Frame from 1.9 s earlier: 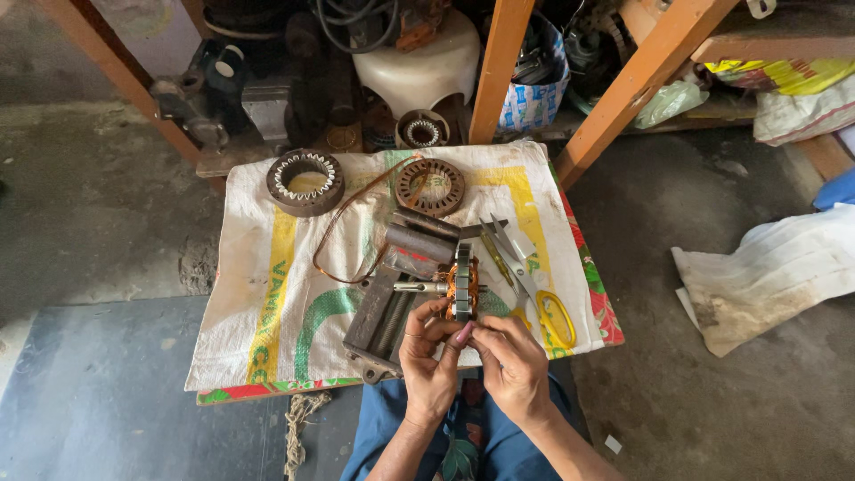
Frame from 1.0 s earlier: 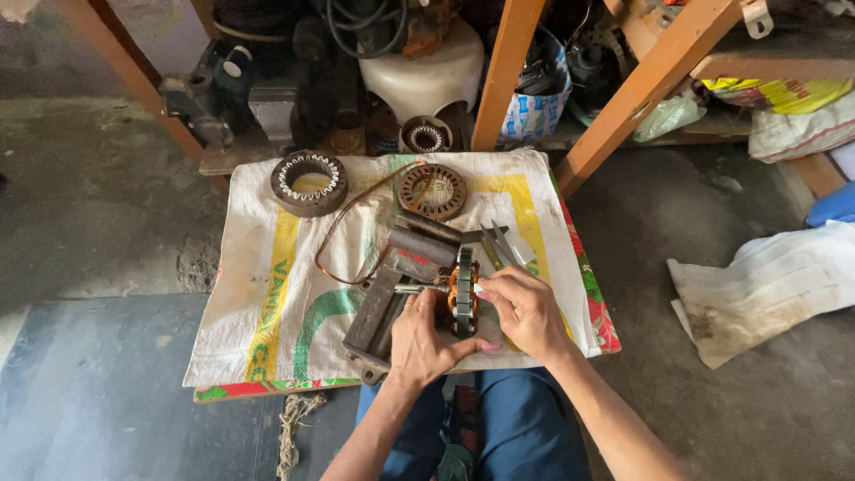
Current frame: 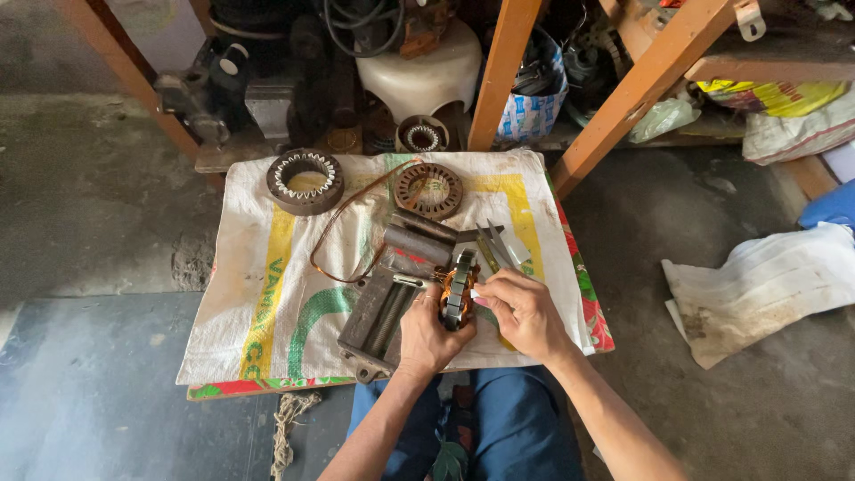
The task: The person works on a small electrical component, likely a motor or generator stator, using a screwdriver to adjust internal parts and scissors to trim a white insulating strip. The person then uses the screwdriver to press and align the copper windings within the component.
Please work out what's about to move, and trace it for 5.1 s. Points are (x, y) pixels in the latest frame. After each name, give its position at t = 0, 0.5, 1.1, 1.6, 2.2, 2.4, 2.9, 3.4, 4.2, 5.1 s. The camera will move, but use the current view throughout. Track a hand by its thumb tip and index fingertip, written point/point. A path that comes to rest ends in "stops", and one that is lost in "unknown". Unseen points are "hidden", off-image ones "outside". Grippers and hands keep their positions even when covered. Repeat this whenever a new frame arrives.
copper-wound stator with metal shaft: (457, 290) (456, 292) (457, 290) (459, 284) (461, 288) (470, 282) (473, 278) (474, 280) (472, 280) (474, 292)
small white insulating strip: (474, 293) hidden hidden hidden hidden hidden hidden (502, 273) (464, 252) (464, 258)
left hand: (471, 318)/(448, 298) (474, 328)/(451, 289) (476, 327)/(452, 286) (483, 332)/(448, 289) (474, 327)/(447, 291) (487, 322)/(458, 290) (491, 318)/(451, 276) (494, 326)/(449, 270) (457, 316)/(447, 271) (442, 300)/(440, 269)
right hand: (480, 296)/(476, 288) (480, 287)/(475, 283) (483, 288)/(478, 276) (487, 304)/(484, 297) (499, 304)/(499, 291) (501, 296)/(500, 281) (498, 294)/(495, 283) (510, 276)/(507, 257) (503, 277)/(488, 255) (525, 283)/(518, 272)

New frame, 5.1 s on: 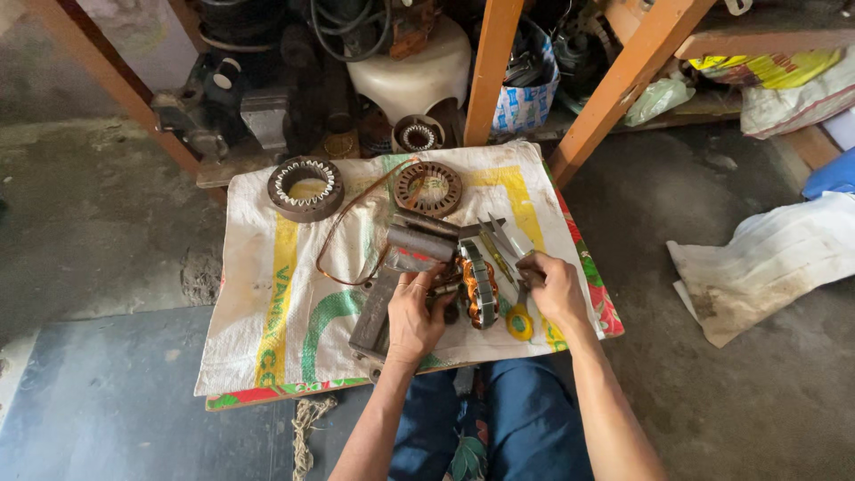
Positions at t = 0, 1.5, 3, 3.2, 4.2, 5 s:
copper-wound stator with metal shaft: (477, 285) (490, 283) (430, 268) stops
left hand: (446, 294)/(441, 263) (466, 312)/(434, 262) (432, 283)/(424, 233) (429, 286)/(428, 235) (433, 286)/(428, 238) (440, 287)/(425, 240)
right hand: (528, 273)/(520, 262) (485, 289)/(494, 257) (437, 285)/(435, 244) (437, 281)/(438, 245) (429, 292)/(445, 244) (492, 267)/(499, 259)

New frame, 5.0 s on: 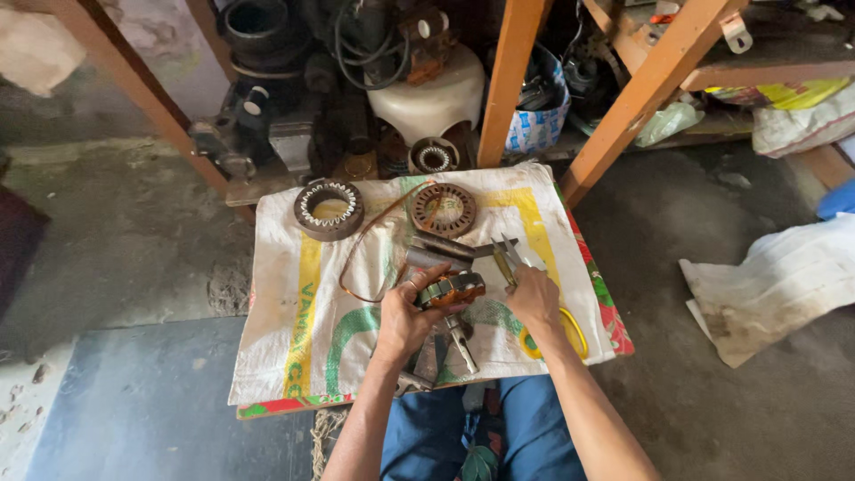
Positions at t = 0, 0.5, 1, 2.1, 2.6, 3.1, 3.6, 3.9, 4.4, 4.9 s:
yellow-handled screwdriver: (505, 267) (519, 251) (467, 251) (439, 256) (483, 299) (507, 310) (518, 303) stops
right hand: (509, 286)/(516, 279) (517, 270)/(525, 266) (457, 271)/(451, 259) (435, 274)/(445, 250) (467, 300)/(471, 287) (478, 310)/(485, 298) (493, 304)/(502, 291) (489, 303)/(499, 290) (485, 304)/(494, 291) (490, 301)/(501, 293)

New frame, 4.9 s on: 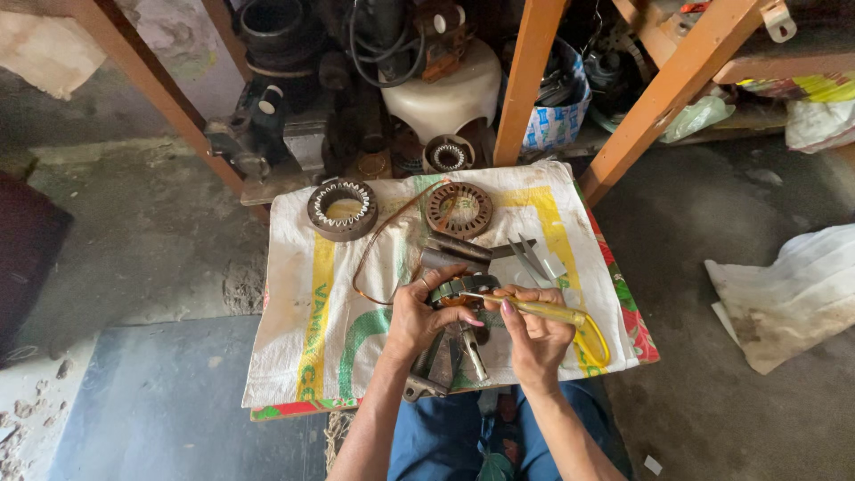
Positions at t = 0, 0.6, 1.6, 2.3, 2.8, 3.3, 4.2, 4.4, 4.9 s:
yellow-handled screwdriver: (532, 307) (543, 307) (524, 335) (520, 336) (520, 336) (519, 337) (522, 331) (522, 330) (527, 338)
right hand: (504, 304)/(515, 297) (519, 305)/(533, 296) (497, 323)/(512, 316) (495, 324)/(510, 319) (492, 322)/(504, 316) (497, 321)/(502, 316) (506, 317)/(506, 315) stops

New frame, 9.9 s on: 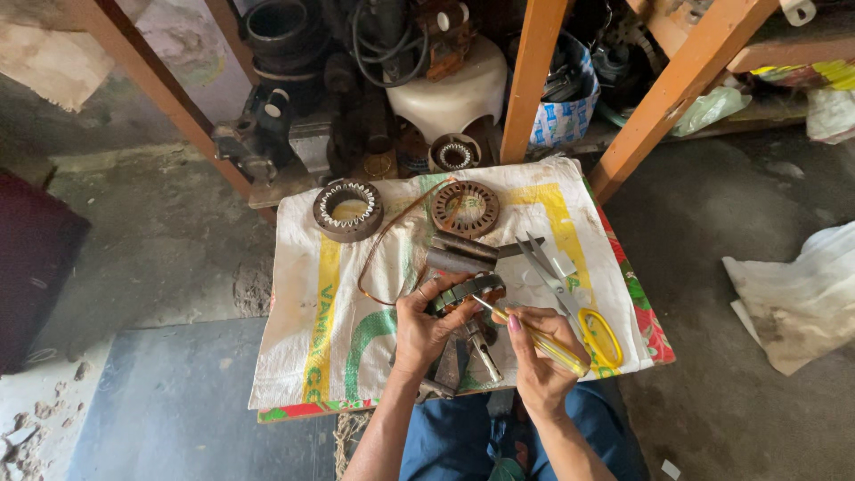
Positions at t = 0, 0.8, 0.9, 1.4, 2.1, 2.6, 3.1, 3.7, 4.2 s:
yellow-handled screwdriver: (534, 338) (531, 339) (529, 337) (519, 349) (524, 350) (535, 346) (511, 357) (504, 355) (513, 354)
right hand: (514, 320)/(519, 316) (507, 318)/(514, 318) (506, 318)/(513, 320) (497, 326)/(504, 327) (502, 329)/(510, 330) (511, 325)/(516, 322) (486, 337)/(496, 330) (479, 336)/(489, 331) (485, 335)/(496, 327)

